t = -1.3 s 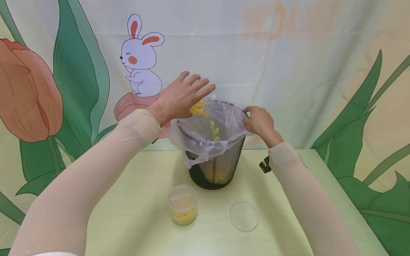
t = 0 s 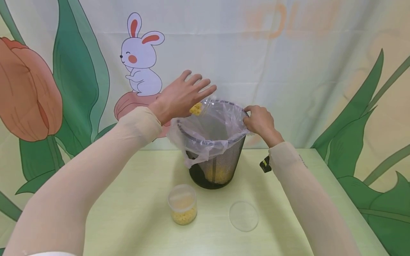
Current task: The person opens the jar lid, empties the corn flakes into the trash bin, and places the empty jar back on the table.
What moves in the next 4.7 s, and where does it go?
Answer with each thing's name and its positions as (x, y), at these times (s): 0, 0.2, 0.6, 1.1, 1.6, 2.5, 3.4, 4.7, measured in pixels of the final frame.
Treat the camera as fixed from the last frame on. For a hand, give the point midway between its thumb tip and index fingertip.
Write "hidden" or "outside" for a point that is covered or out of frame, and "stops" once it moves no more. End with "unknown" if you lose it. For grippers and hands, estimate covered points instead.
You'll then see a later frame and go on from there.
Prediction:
left hand: (199, 103) (199, 101) (200, 101) (201, 101) (202, 101) (202, 101) (203, 106) (203, 111)

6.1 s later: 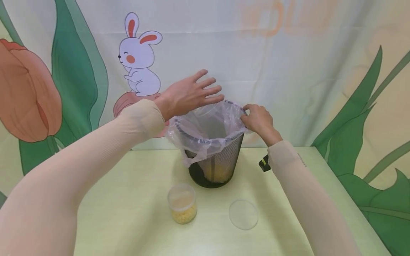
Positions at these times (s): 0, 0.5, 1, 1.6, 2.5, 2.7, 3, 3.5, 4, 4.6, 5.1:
clear open plastic jar: hidden (204, 100) (206, 92) (210, 92) (200, 102) (198, 106) (196, 113) (192, 126) (191, 139) (197, 153) (202, 161)
left hand: (202, 104) (202, 96) (205, 96) (206, 98) (193, 107) (191, 110) (189, 116) (184, 128) (184, 139) (189, 153) (194, 160)
right hand: (235, 114) (234, 113) (235, 114) (235, 114) (236, 107) (237, 107) (236, 108) (235, 120) (228, 137) (217, 152) (207, 161)

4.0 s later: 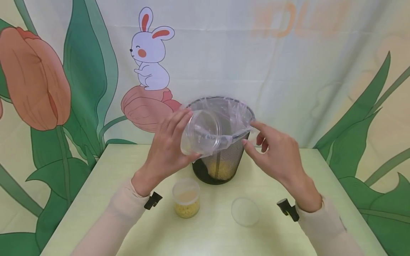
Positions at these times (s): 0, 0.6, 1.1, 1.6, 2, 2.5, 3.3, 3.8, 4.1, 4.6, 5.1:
clear open plastic jar: (201, 134) (205, 148) (210, 156) (215, 162) (218, 166) (218, 165) (224, 173) (223, 185) (222, 192) (220, 197) (219, 200)
left hand: (193, 134) (198, 148) (202, 155) (208, 161) (210, 163) (208, 165) (196, 169) (188, 172) (184, 173) (182, 175) (181, 176)
right hand: (237, 133) (226, 148) (217, 155) (209, 162) (210, 163) (212, 163) (225, 168) (221, 176) (218, 179) (212, 184) (210, 187)

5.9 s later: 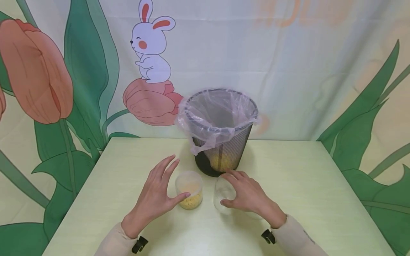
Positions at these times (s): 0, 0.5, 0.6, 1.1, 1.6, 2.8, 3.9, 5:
lidded plastic jar of corn flakes: (190, 192) (190, 192) (190, 192) (190, 192) (189, 192) (188, 192) (183, 184) (182, 167)
translucent white screw lid: (189, 183) (189, 183) (189, 183) (189, 183) (188, 183) (188, 182) (183, 174) (184, 161)
left hand: (182, 171) (181, 176) (181, 177) (181, 179) (184, 181) (188, 181) (183, 173) (182, 161)
right hand: (215, 182) (214, 174) (214, 175) (215, 174) (215, 174) (217, 174) (221, 167) (220, 155)

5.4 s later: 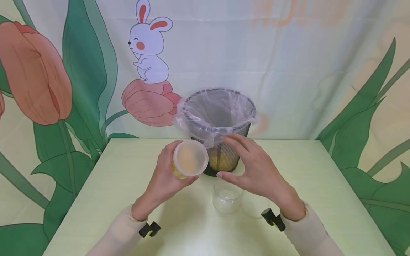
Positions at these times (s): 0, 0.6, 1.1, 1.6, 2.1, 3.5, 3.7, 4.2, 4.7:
lidded plastic jar of corn flakes: (186, 161) (202, 157) (209, 157) (210, 157) (211, 158) (212, 159) (212, 159) (212, 162) (208, 169)
translucent white screw lid: (191, 158) (207, 154) (217, 155) (222, 156) (224, 157) (226, 159) (227, 159) (226, 163) (222, 170)
left hand: (187, 157) (200, 153) (207, 153) (209, 151) (212, 153) (215, 154) (215, 154) (216, 157) (215, 162)
right hand: (214, 153) (208, 155) (204, 154) (206, 153) (207, 153) (210, 158) (211, 158) (211, 164) (209, 175)

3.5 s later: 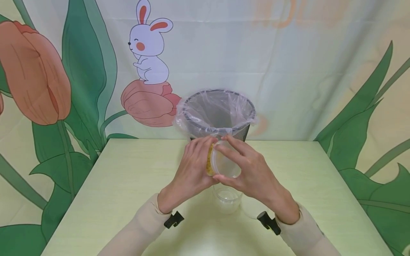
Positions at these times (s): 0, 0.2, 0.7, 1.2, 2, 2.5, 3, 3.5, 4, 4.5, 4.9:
lidded plastic jar of corn flakes: (211, 159) (211, 160) (211, 162) (208, 169) (210, 162) (212, 160) (213, 162) (209, 168) (203, 178) (201, 182) (203, 178)
translucent white screw lid: (226, 159) (226, 160) (226, 163) (221, 170) (221, 162) (224, 160) (225, 161) (222, 167) (217, 177) (215, 182) (217, 178)
left hand: (214, 155) (215, 155) (215, 157) (214, 163) (210, 157) (212, 157) (212, 157) (211, 161) (211, 170) (209, 176) (210, 171)
right hand: (210, 159) (211, 159) (211, 164) (209, 175) (210, 155) (211, 150) (209, 154) (204, 162) (201, 173) (201, 182) (200, 176)

